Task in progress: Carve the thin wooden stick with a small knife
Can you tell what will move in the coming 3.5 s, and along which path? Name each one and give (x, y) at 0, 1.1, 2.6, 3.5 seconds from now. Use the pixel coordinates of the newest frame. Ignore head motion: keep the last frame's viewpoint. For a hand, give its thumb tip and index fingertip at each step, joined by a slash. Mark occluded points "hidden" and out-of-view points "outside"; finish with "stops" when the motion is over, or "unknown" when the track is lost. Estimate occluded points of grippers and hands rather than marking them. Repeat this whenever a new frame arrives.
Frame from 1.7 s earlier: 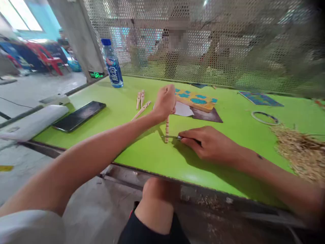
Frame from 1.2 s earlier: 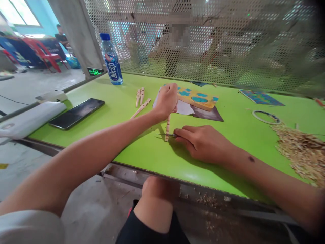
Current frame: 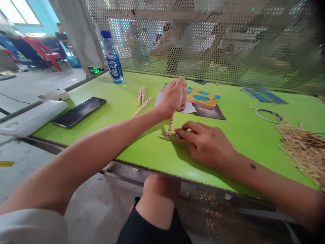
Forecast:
small dark-handled knife: (178, 136) (186, 132) (184, 135) (184, 135)
left hand: (188, 78)/(181, 88) (187, 76)/(186, 85) (186, 77)/(182, 87) (178, 75)/(179, 88)

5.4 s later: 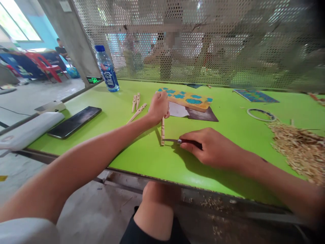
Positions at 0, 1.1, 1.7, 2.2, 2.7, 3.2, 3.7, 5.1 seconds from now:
small dark-handled knife: (183, 142) (179, 145) (173, 143) (176, 145) (171, 144) (168, 145) (171, 144) (176, 148)
right hand: (182, 145)/(179, 148) (180, 149)/(180, 150) (175, 147)/(174, 145) (177, 149)/(179, 151) (173, 147)/(172, 145) (172, 149)/(174, 149) (174, 147)/(173, 146) (177, 151)/(177, 156)

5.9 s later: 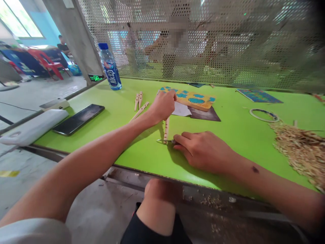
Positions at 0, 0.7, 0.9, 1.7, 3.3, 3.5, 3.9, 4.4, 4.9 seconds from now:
small dark-handled knife: (175, 142) (179, 136) (175, 140) (174, 142) (184, 141) (178, 141) (175, 143) (184, 143) (181, 144)
left hand: (170, 99)/(175, 102) (171, 93)/(177, 96) (170, 87)/(168, 99) (174, 91)/(170, 102) (178, 95)/(174, 105) (177, 97)/(174, 107) (177, 100)/(177, 103) (175, 101)/(176, 105) (171, 104)/(175, 104)
right hand: (177, 146)/(178, 146) (178, 139)/(176, 140) (176, 142)/(174, 142) (179, 146)/(181, 147) (183, 144)/(185, 149) (179, 144)/(180, 146) (180, 148)/(182, 150) (183, 145)/(181, 149) (181, 146)/(185, 154)

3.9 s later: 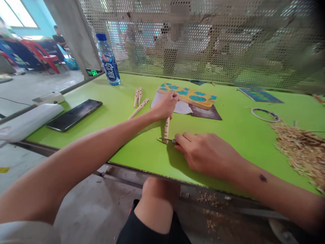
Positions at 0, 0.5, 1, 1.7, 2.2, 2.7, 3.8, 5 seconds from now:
thin notched wooden stick: (168, 123) (169, 124) (169, 124) (169, 125) (169, 124) hidden (168, 124) (167, 113)
small dark-handled knife: (175, 141) (185, 141) (181, 143) (185, 144) (186, 145) (177, 144) (172, 142) (187, 127)
left hand: (178, 97)/(179, 100) (176, 97)/(177, 102) (172, 100)/(176, 101) (171, 100)/(177, 100) (169, 103)/(176, 100) unknown
right hand: (180, 146)/(182, 149) (183, 144)/(181, 147) (182, 144)/(186, 153) (185, 147)/(189, 155) (186, 148)/(191, 156) (178, 146)/(183, 151) (174, 147)/(178, 150) (185, 130)/(185, 132)

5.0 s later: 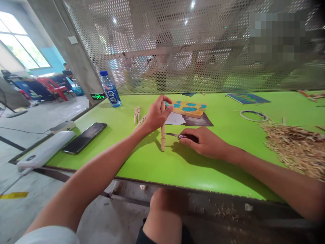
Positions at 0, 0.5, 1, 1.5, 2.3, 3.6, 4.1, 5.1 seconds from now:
thin notched wooden stick: (163, 127) (164, 126) (164, 124) (167, 124) (187, 138) (175, 132) (173, 131) (174, 136)
small dark-handled knife: (182, 137) (182, 136) (186, 127) (185, 128) (207, 105) (194, 117) (191, 112) (183, 126)
left hand: (172, 106)/(171, 105) (170, 98)/(173, 103) (171, 99)/(173, 102) (173, 101)/(173, 101) (179, 138)/(182, 137) (184, 112)/(181, 104) (184, 107)/(175, 106) (184, 109)/(179, 107)
right hand: (180, 140)/(181, 142) (180, 140)/(181, 141) (183, 130)/(185, 135) (183, 131)/(187, 136) (203, 106)/(201, 111) (189, 125)/(190, 125) (186, 113)/(191, 118) (183, 127)/(185, 131)

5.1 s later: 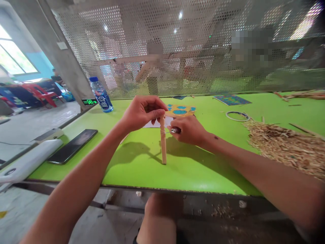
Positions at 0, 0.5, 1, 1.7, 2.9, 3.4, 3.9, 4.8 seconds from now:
thin notched wooden stick: (163, 140) (163, 140) (163, 140) (164, 139) (170, 137) (166, 134) (161, 134) (162, 137)
left hand: (171, 114)/(167, 112) (170, 114)/(167, 112) (172, 119)/(168, 113) (171, 119)/(166, 114) (171, 116)/(161, 114) (169, 110)/(158, 113) (168, 108)/(157, 112) (165, 107)/(161, 110)

